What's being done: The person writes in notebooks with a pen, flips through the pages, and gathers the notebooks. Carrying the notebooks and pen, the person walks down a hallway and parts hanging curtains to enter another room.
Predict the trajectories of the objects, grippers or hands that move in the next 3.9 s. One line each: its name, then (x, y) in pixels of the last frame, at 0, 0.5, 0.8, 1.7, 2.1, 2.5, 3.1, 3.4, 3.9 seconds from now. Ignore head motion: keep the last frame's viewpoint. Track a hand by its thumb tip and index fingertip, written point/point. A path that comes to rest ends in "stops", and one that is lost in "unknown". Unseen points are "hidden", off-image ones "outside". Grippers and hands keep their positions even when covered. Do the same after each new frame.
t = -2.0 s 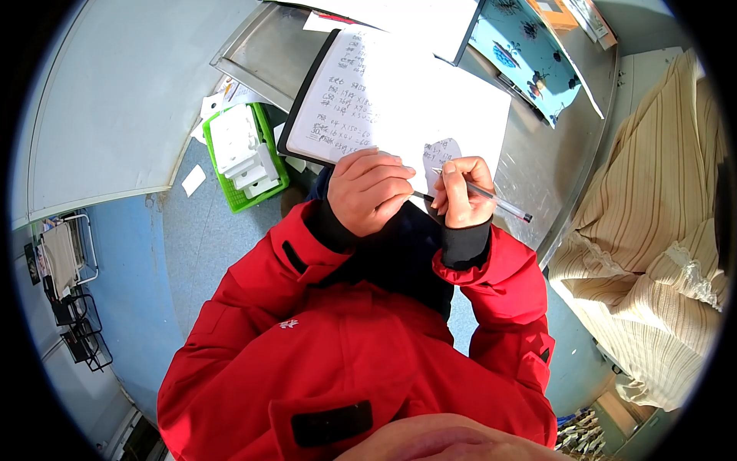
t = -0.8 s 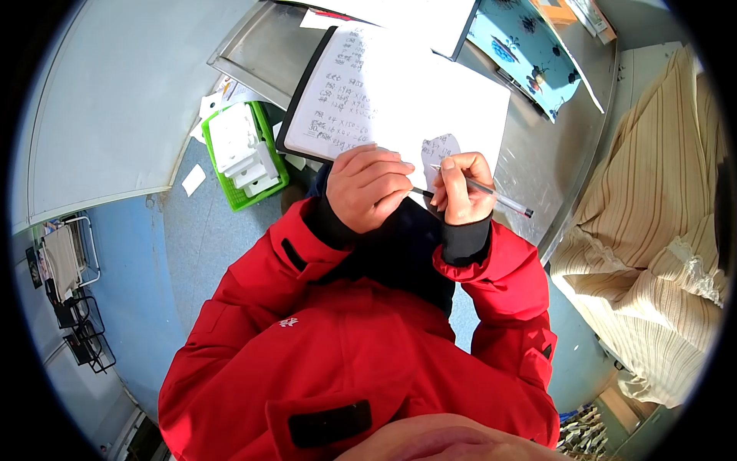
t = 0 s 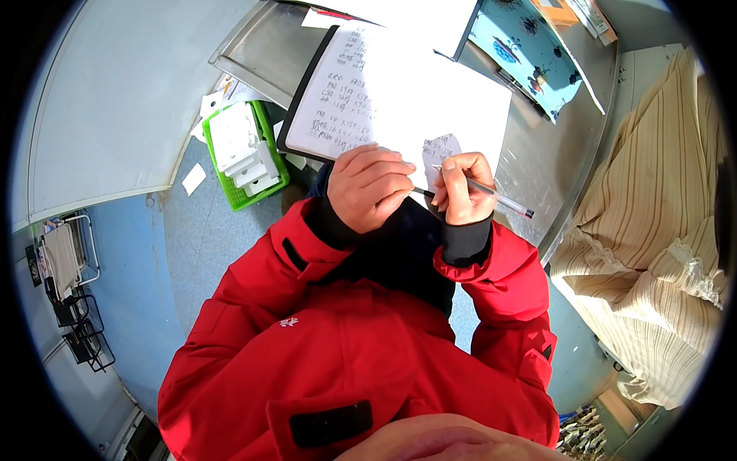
clear ballpoint pen with black end: (484, 189) (488, 191) (493, 192) (501, 191) (500, 190) (483, 190) stops
right hand: (449, 162)/(450, 171) (456, 163)/(455, 171) (464, 162)/(462, 170) (472, 162)/(471, 170) (470, 162)/(468, 168) (451, 160)/(450, 160) (450, 162)/(450, 165) (446, 162)/(449, 160) (448, 162)/(448, 167)

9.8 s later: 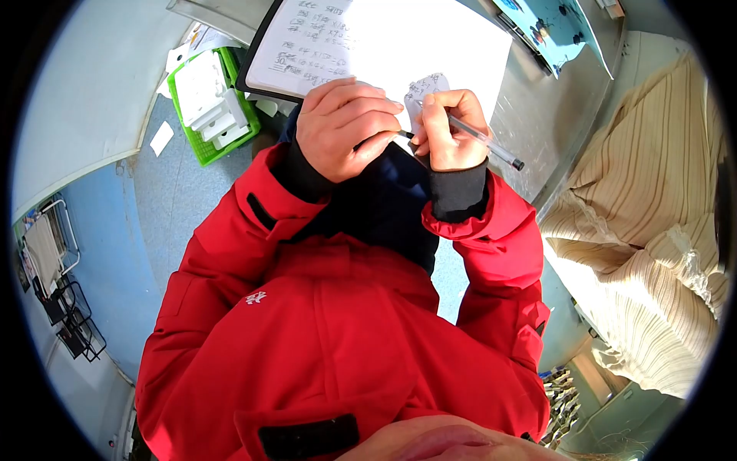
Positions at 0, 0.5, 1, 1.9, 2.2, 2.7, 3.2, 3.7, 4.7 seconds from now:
clear ballpoint pen with black end: (470, 131) (476, 137) (477, 136) (479, 138) (476, 137) (480, 139) (462, 133) (462, 130) (455, 129)
right hand: (428, 101)/(432, 110) (434, 104)/(437, 113) (437, 104)/(441, 114) (440, 106)/(442, 116) (443, 105)/(444, 114) (445, 106)/(445, 118) (419, 99)/(424, 107) (418, 95)/(421, 105) (413, 99)/(416, 110)

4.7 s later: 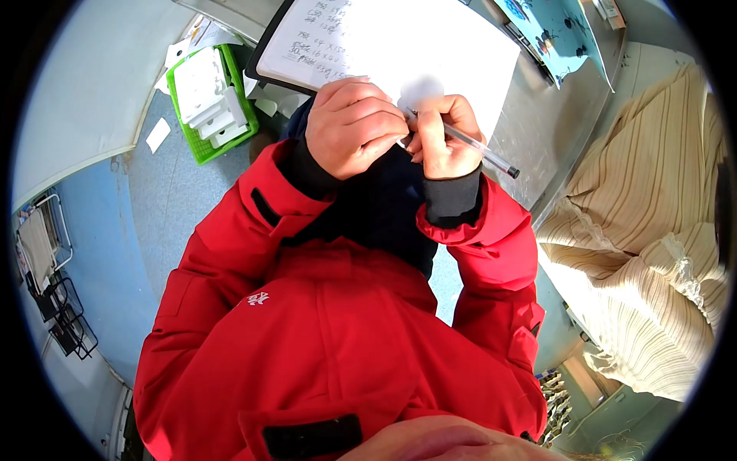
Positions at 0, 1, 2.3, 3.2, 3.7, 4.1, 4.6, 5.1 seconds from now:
clear ballpoint pen with black end: (464, 138) (469, 140) (474, 143) (480, 148) (477, 147) (476, 145) (478, 147) (481, 150)
left hand: (397, 130)/(399, 126) (396, 128)/(400, 126) (398, 128)/(399, 126) (404, 145)/(411, 142) stops
right hand: (424, 106)/(426, 117) (429, 106)/(428, 116) (435, 109)/(435, 118) (440, 114)/(442, 123) (437, 114)/(440, 123) (437, 113)/(439, 122) (441, 115)/(442, 123) (444, 116)/(444, 127)

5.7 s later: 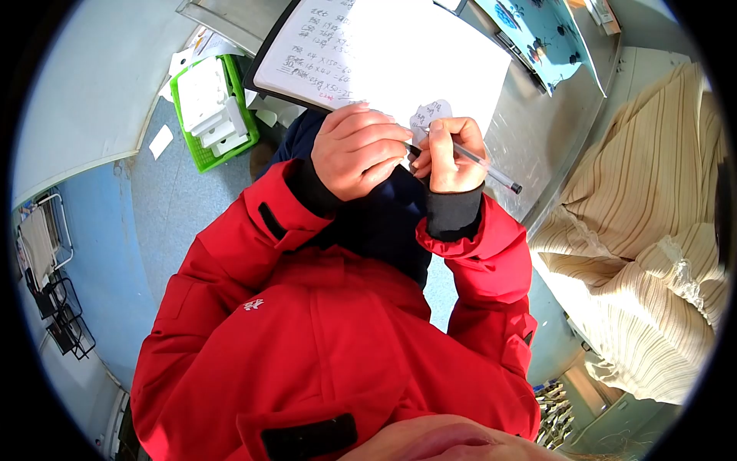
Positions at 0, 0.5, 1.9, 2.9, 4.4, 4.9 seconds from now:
clear ballpoint pen with black end: (472, 158) (473, 157) (478, 161) (460, 162) (455, 157) (455, 158)
left hand: (393, 153)/(397, 149) (393, 153)/(398, 149) (392, 155)/(398, 153) (383, 138)/(390, 132) stops
right hand: (436, 123)/(436, 135) (438, 123)/(436, 135) (446, 128)/(443, 139) (422, 125)/(425, 134) (417, 120)/(418, 128) (415, 122)/(418, 129)

